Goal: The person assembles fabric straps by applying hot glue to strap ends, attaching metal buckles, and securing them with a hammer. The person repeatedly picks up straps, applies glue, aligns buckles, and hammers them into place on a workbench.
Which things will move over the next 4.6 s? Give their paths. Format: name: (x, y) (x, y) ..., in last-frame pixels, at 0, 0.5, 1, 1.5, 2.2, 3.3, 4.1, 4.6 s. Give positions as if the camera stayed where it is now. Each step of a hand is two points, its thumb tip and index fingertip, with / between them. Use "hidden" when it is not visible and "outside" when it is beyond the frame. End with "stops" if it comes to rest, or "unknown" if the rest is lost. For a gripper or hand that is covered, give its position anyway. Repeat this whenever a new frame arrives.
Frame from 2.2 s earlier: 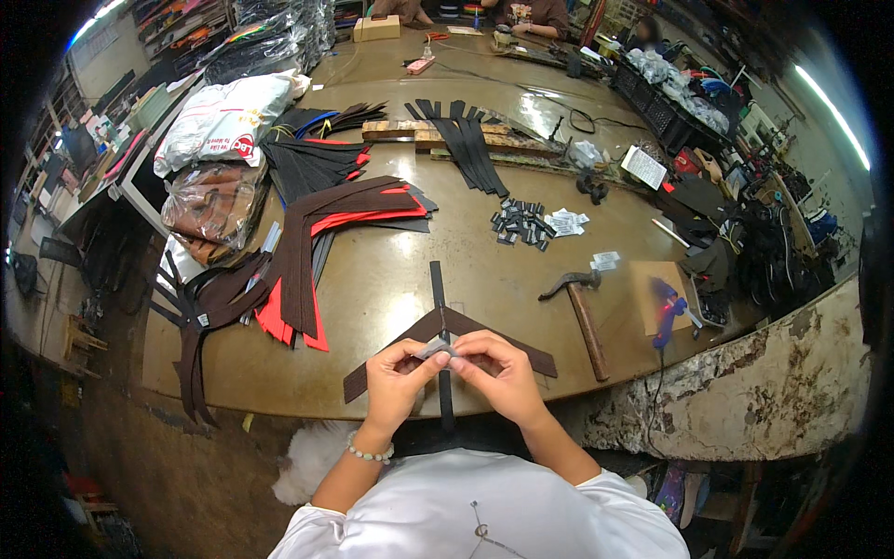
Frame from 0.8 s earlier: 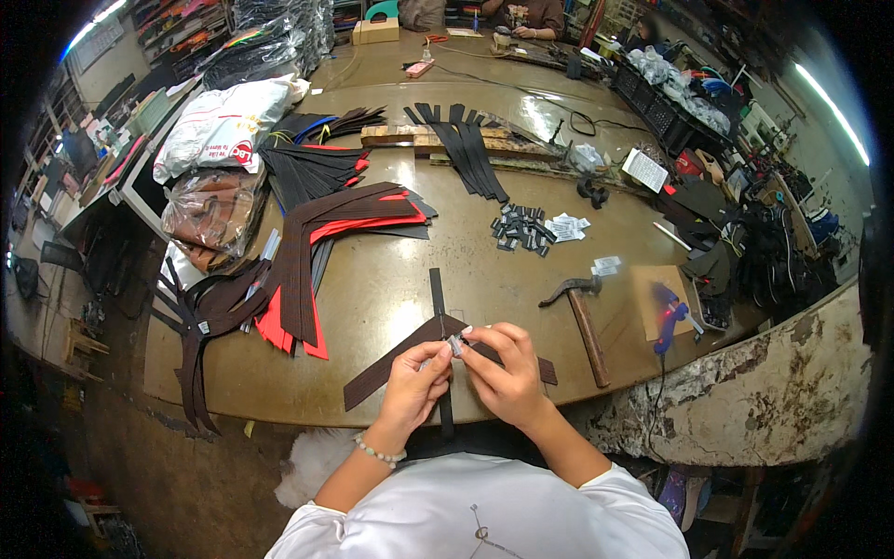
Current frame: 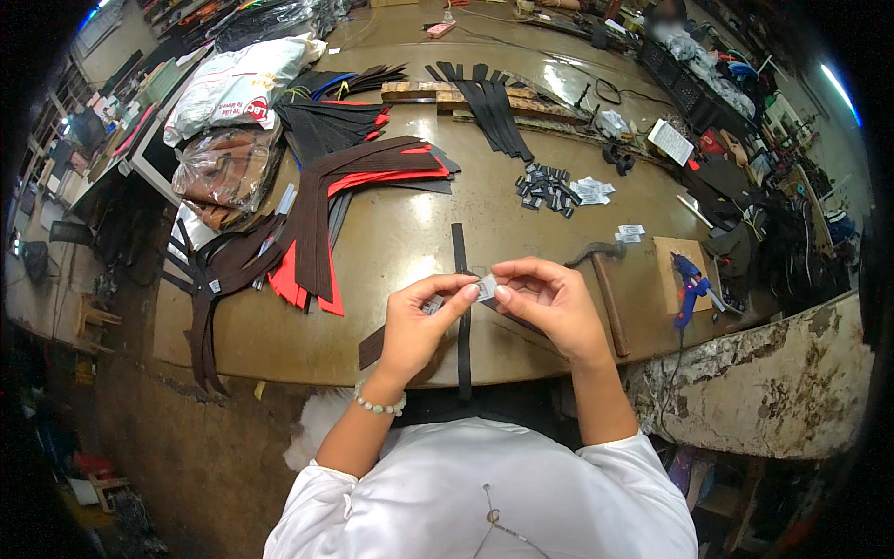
wooden-handled claw hammer: (608, 289) (608, 289) (608, 289) (608, 289) (608, 289) (601, 287) (554, 298) (627, 282)
brown V-shaped strap with black strip: (464, 281) (464, 281) (464, 281) (464, 281) (470, 314) (471, 311) (470, 302) (333, 195)
white printed label: (486, 288) (479, 308) (459, 286) (463, 293) (462, 309) (458, 312) (455, 303) hidden
white printed label: (433, 303) (435, 327) hidden hidden hidden hidden hidden hidden
left hand: (476, 293)/(475, 282) (473, 314)/(471, 304) (455, 291)/(444, 291) (454, 299)/(445, 289) (456, 319)/(455, 311) (445, 313)/(444, 296) (461, 311)/(448, 291) (301, 240)/(281, 205)
right hand: (498, 291)/(491, 277) (486, 308)/(481, 303) (461, 283)/(470, 285) (478, 307)/(483, 286) (479, 303)/(474, 296) (595, 298)/(609, 292) (552, 313)/(560, 319) (626, 288)/(641, 294)

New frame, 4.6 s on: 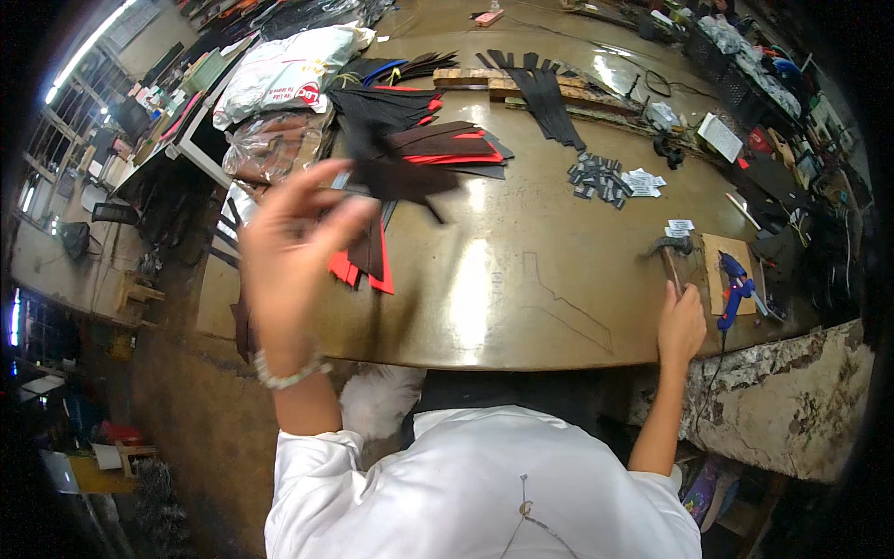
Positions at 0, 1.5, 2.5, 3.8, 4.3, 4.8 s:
brown V-shaped strap with black strip: (388, 170) (255, 254) stops
long black fabric strip: hidden hidden (551, 241) (509, 228) (509, 252) (507, 257)
left hand: (355, 215)/(335, 181) outside/(426, 543) (525, 316)/(522, 317) (503, 354)/(497, 343) (504, 348)/(507, 320) (505, 350)/(507, 322)
right hand: (673, 285)/(688, 292) (573, 140)/(581, 143) (531, 317)/(528, 319) (518, 58)/(503, 80) (713, 285)/(710, 286) (513, 259)/(501, 229)

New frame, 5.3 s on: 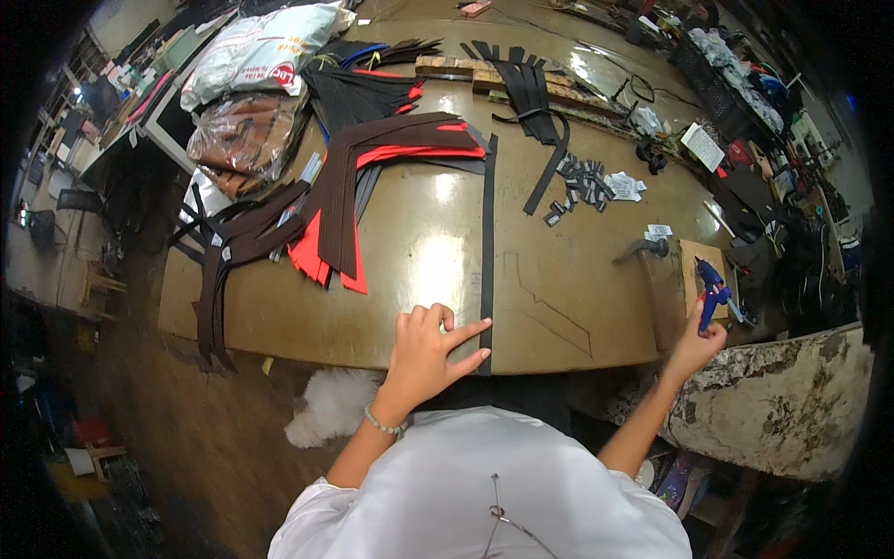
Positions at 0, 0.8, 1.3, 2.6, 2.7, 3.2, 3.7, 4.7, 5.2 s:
blue hot glue gun: (714, 292) (553, 272) (538, 251) (708, 276) stops
brown V-shaped fabric strap: (345, 138) (345, 138) (345, 138) (534, 230) (511, 239) (492, 224) (490, 244) (487, 269) (488, 271)
left hand: (482, 354)/(487, 323) (484, 354)/(489, 323) (483, 354)/(488, 322) (503, 243)/(501, 225) (491, 243)/(484, 229) (496, 379)/(497, 361) (486, 374)/(490, 359) (488, 375)/(491, 361) (464, 291)/(472, 274)
right hand: (692, 302)/(705, 317) (547, 287)/(562, 260) (540, 270)/(547, 244) (526, 249)/(539, 207) (521, 247)/(525, 228) (497, 224)/(504, 217) (499, 246)/(497, 234) (493, 270)/(493, 262) (625, 275)/(651, 270)

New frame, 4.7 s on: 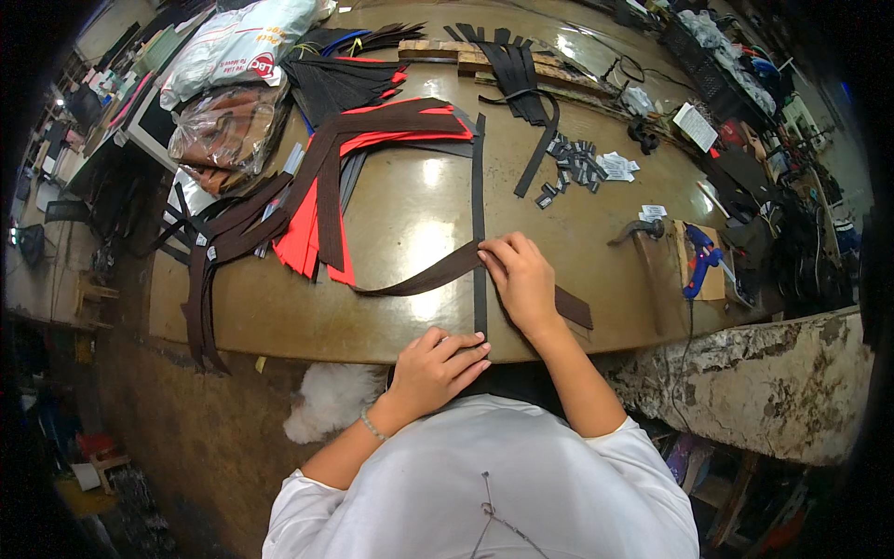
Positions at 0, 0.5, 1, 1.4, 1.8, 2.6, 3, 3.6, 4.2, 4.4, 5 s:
blue hot glue gun: (704, 256) (704, 256) (586, 227) (530, 221) (531, 266) (714, 268) stops
small folded black label: hidden hidden hidden hidden (543, 200) (543, 200) (540, 198) (548, 218) (468, 266) stops
left hand: (484, 363)/(486, 350) (456, 278)/(464, 260) (459, 276)/(461, 255) (459, 276)/(460, 256) (460, 275)/(461, 253) (458, 275)/(451, 251) (459, 277)/(452, 252) (458, 283)/(452, 261) (465, 267)/(452, 271) (466, 270)/(452, 270) (467, 274)/(460, 256)
right hand: (485, 255)/(485, 247) (621, 257)/(647, 252) (587, 242)/(602, 218) (523, 240)/(549, 207) (525, 284)/(546, 247) (603, 225)/(602, 207) (547, 206)/(546, 200) (542, 227)/(545, 222) (516, 278)/(520, 270) (515, 286)/(517, 279) (488, 371)/(481, 343)

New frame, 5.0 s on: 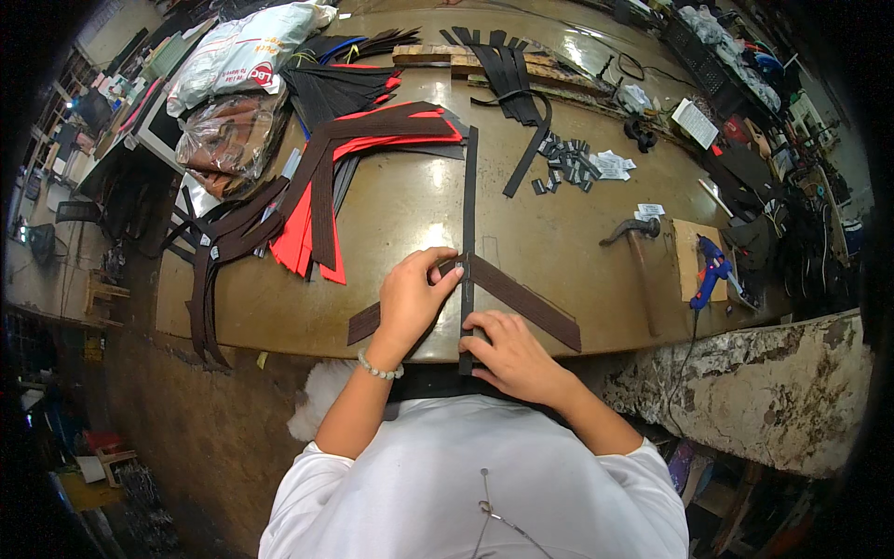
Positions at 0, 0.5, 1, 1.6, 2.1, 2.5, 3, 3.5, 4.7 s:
wooden-handled claw hammer: (641, 267) (641, 267) (641, 267) (641, 267) (630, 255) (531, 290) (634, 259) stops
long black fabric strip: (468, 249) (468, 242) (467, 241) (468, 225) (472, 214) (472, 214) (470, 231) (498, 224) (470, 291)
brown V-shaped fabric strap: (469, 267) (469, 267) (469, 267) (469, 267) (469, 267) (469, 267) (478, 291) (475, 271) (466, 270)
small folded black label: (460, 263) (459, 270) (460, 269) (461, 266) (468, 269) (468, 269) (471, 282) hidden hidden
left hand: (457, 274)/(450, 256) (459, 276)/(456, 263) (461, 275)/(457, 264) (458, 277)/(461, 253) (451, 285)/(449, 270) (452, 284)/(445, 265) (461, 301)/(452, 293) (484, 317)/(480, 309) (453, 280)/(460, 261)
right hand: (476, 370)/(468, 342) (474, 258)/(475, 253) (471, 251)/(475, 250) (492, 304)/(469, 273) (628, 267)/(635, 269) (514, 297)/(527, 296) (629, 269)/(640, 259) (468, 267)/(481, 279) (473, 288)/(467, 272)

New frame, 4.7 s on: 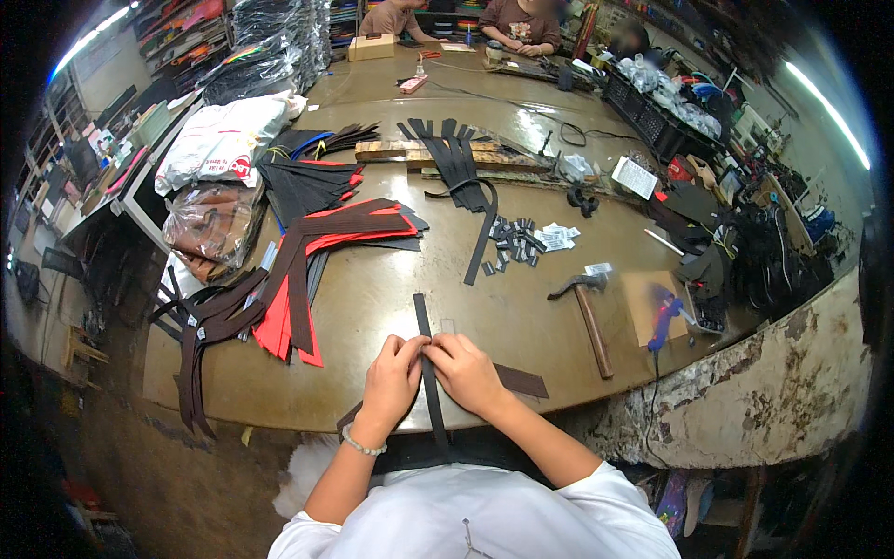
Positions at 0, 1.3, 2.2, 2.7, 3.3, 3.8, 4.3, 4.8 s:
blue hot glue gun: (666, 313) (665, 306) (472, 342) (652, 286) (666, 313) stops
left hand: (418, 359)/(423, 342) (415, 367)/(417, 347) (416, 368)/(417, 356) (373, 361)/(362, 331) (438, 396)/(404, 342) (418, 388)/(426, 385) (450, 387)/(460, 376) (438, 375)/(435, 369)
right hand: (437, 365)/(430, 352) (652, 307)/(672, 302) (473, 355)/(486, 326) (638, 292)/(645, 295) (433, 421)/(426, 402) (465, 377)/(450, 373) (459, 380)/(446, 356) (455, 383)/(448, 368)

